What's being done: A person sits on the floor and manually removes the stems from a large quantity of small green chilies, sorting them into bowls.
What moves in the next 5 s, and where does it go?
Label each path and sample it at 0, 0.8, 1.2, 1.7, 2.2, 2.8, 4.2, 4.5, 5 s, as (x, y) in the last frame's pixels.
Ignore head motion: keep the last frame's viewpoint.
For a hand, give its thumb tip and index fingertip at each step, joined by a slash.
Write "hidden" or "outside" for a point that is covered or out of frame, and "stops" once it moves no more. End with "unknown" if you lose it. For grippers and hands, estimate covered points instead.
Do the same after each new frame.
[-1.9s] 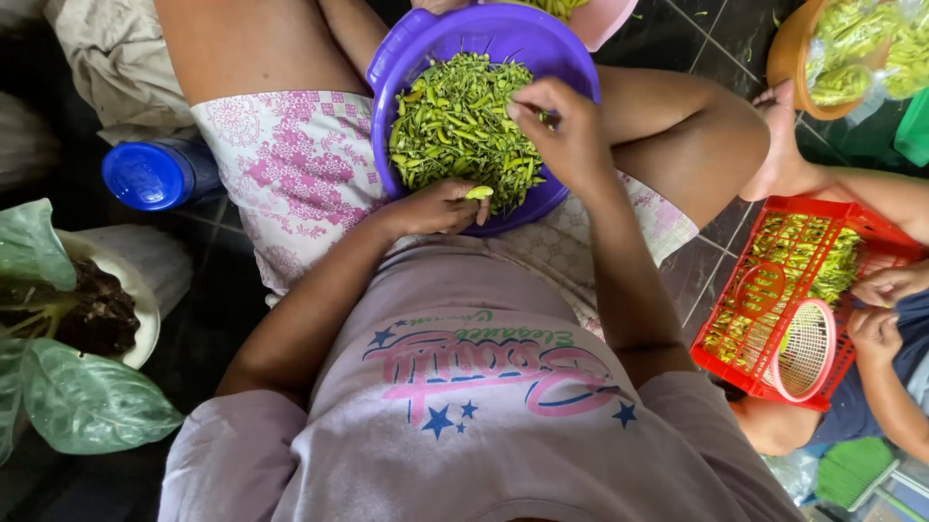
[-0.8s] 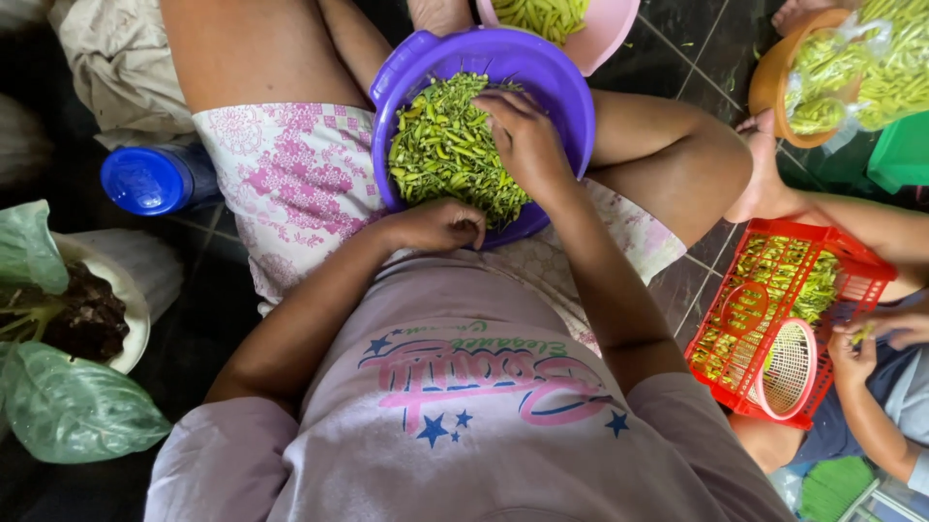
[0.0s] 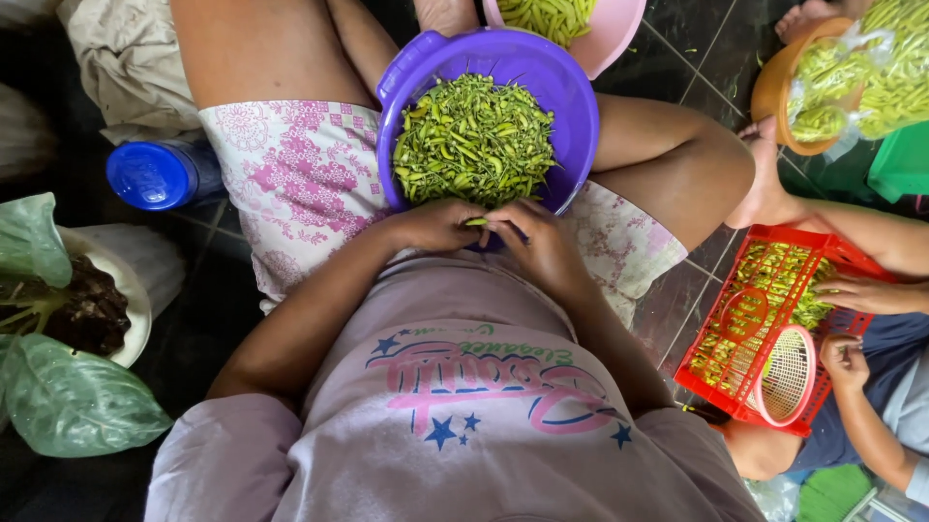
small green chili: hidden hidden hidden (489, 160) (484, 215) (481, 211) hidden hidden hidden
left hand: (475, 233)/(480, 246) (480, 227)/(478, 247) (484, 225)/(472, 245) (477, 224)/(478, 239) (478, 223)/(485, 234) (480, 226)/(483, 231) (481, 224)/(467, 246) (481, 223)/(473, 242) (482, 225)/(500, 193)
right hand: (491, 225)/(485, 220) (482, 221)/(483, 218) (525, 165)/(523, 152) (499, 171)/(502, 157) (507, 221)/(498, 212) (494, 215)/(491, 205) (495, 214)/(496, 209) (486, 215)/(492, 198) (483, 217)/(482, 211)

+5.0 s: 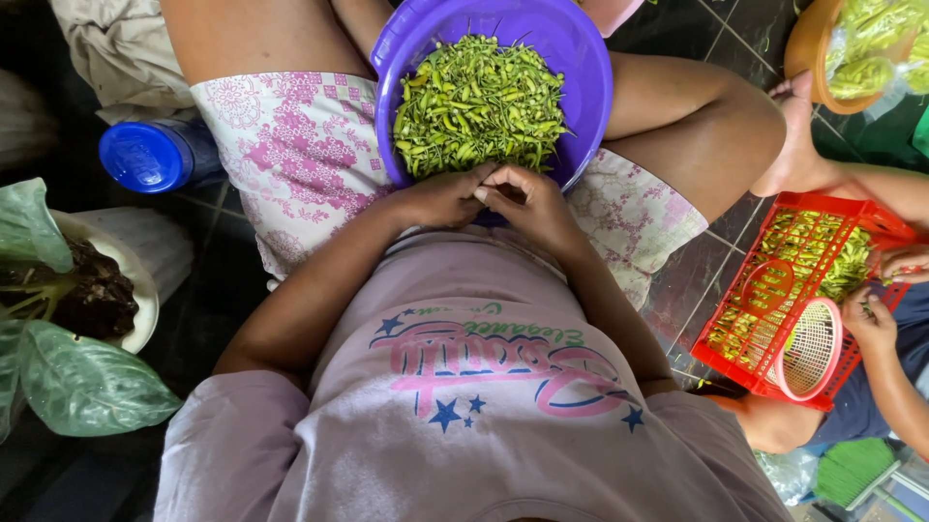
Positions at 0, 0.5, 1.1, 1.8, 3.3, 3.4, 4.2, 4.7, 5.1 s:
left hand: (482, 203)/(501, 168) (471, 218)/(509, 205) (482, 220)/(488, 191) (444, 211)/(472, 202) (464, 204)/(492, 203) (458, 205)/(486, 203) (455, 198)/(476, 200) (471, 184)/(461, 206) (470, 192)/(471, 209)
right hand: (481, 194)/(480, 189) (673, 13)/outside (402, 158)/(402, 125) (486, 142)/(479, 126) (541, 162)/(547, 146) (538, 163)/(542, 147) (486, 187)/(492, 185) (515, 199)/(508, 201) (524, 196)/(510, 190)

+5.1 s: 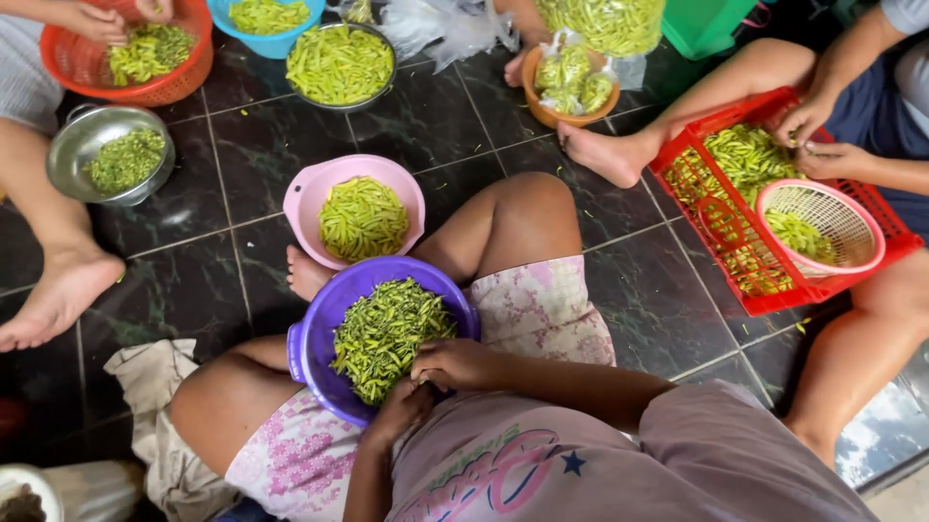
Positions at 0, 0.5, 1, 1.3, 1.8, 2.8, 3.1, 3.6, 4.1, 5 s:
small green chili: hidden hidden hidden hidden hidden hidden hidden hidden (427, 339) (414, 390)
right hand: (425, 376)/(419, 379) (417, 381)/(418, 377) (412, 317)/(393, 317) (425, 332)/(401, 329) (408, 351)/(400, 342) (433, 352)/(425, 338) (441, 339)/(437, 324) (412, 346)/(408, 338) (425, 337)/(420, 331) (408, 391)/(406, 388)

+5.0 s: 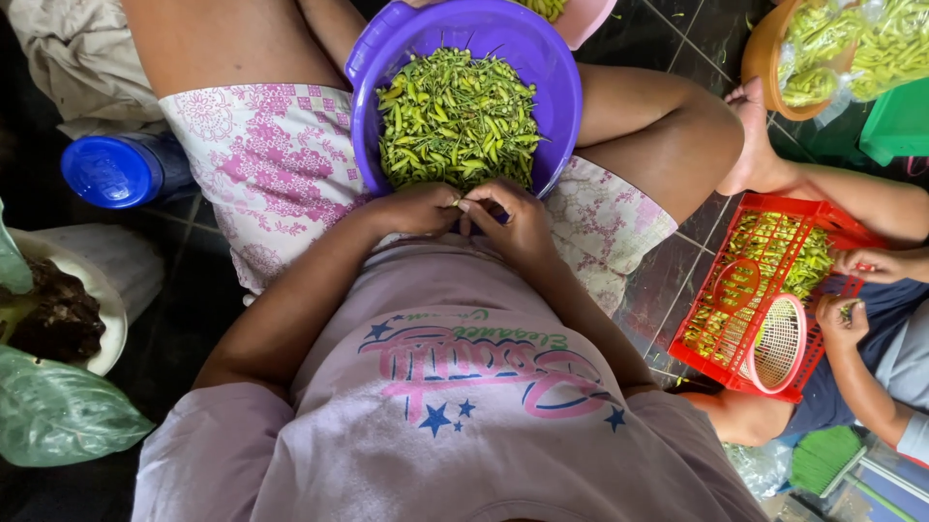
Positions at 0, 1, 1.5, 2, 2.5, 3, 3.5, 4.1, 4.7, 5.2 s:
small green chili: hidden hidden (480, 193) (440, 197) (449, 209) hidden hidden hidden hidden hidden
left hand: (457, 212)/(454, 234) (456, 218)/(473, 223) (452, 221)/(475, 205) (417, 207)/(437, 200) (432, 212)/(441, 229) (444, 213)/(447, 225) (450, 216)/(443, 222) (449, 220)/(456, 229) stops
right hand: (465, 204)/(465, 198) (477, 175)/(481, 159) (512, 193)/(501, 185) (475, 203)/(476, 195) (481, 198)/(478, 197) (491, 185)/(478, 171) (468, 202)/(465, 203) (506, 169)/(516, 112) (491, 164)/(491, 145) (506, 148)/(522, 104)

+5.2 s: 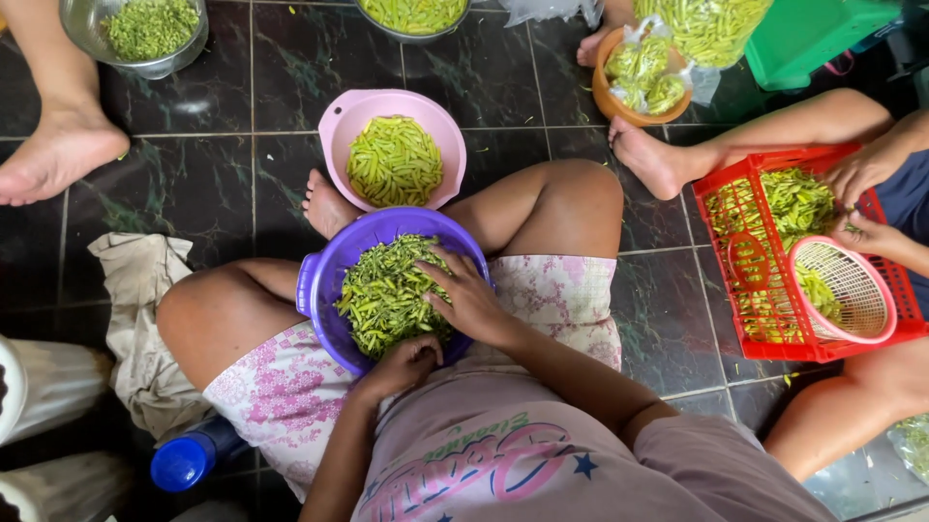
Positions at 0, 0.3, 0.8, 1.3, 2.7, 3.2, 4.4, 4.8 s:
left hand: (431, 359)/(443, 361) (431, 361)/(443, 363) (428, 359)/(438, 364) (431, 361)/(440, 356) (423, 345)/(423, 362) (430, 356)/(437, 364) (430, 352)/(442, 359) (428, 349)/(439, 356)
right hand: (426, 291)/(416, 259) (438, 310)/(429, 293) (445, 301)/(431, 291) (426, 348)/(410, 337) (426, 335)/(428, 335) (434, 302)/(422, 278) (402, 311)/(389, 301) (412, 284)/(400, 284)

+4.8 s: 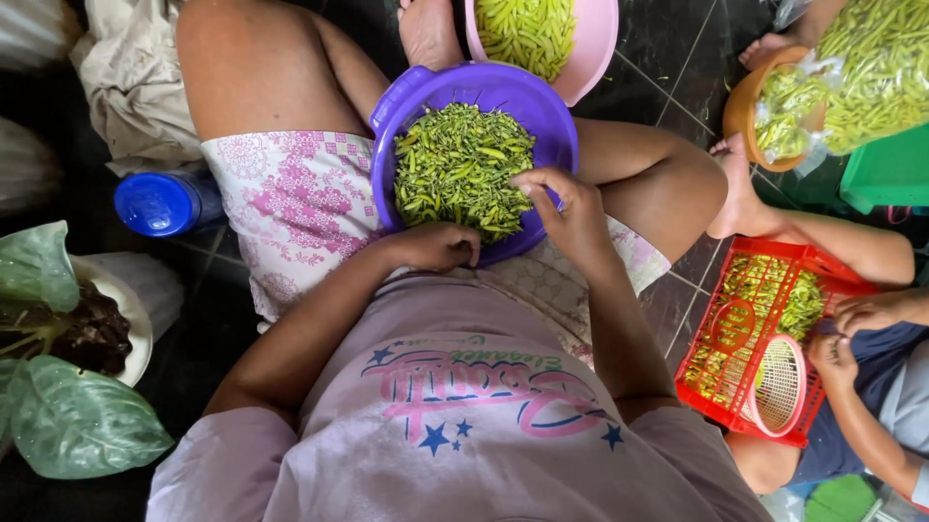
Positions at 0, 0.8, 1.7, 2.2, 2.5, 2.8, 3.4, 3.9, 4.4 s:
small green chili: hidden (505, 201) (471, 242) (469, 246) (470, 245) (468, 241) hidden hidden hidden
small green chili: hidden hidden hidden hidden hidden (512, 189) (467, 240) stops
right hand: (522, 189)/(511, 181) (518, 205)/(513, 199) (491, 216)/(485, 216) (501, 188)/(498, 176) (514, 199)/(507, 183) (511, 203)/(511, 186) (474, 240)/(481, 235) (480, 236)/(478, 229) (498, 207)/(497, 198)

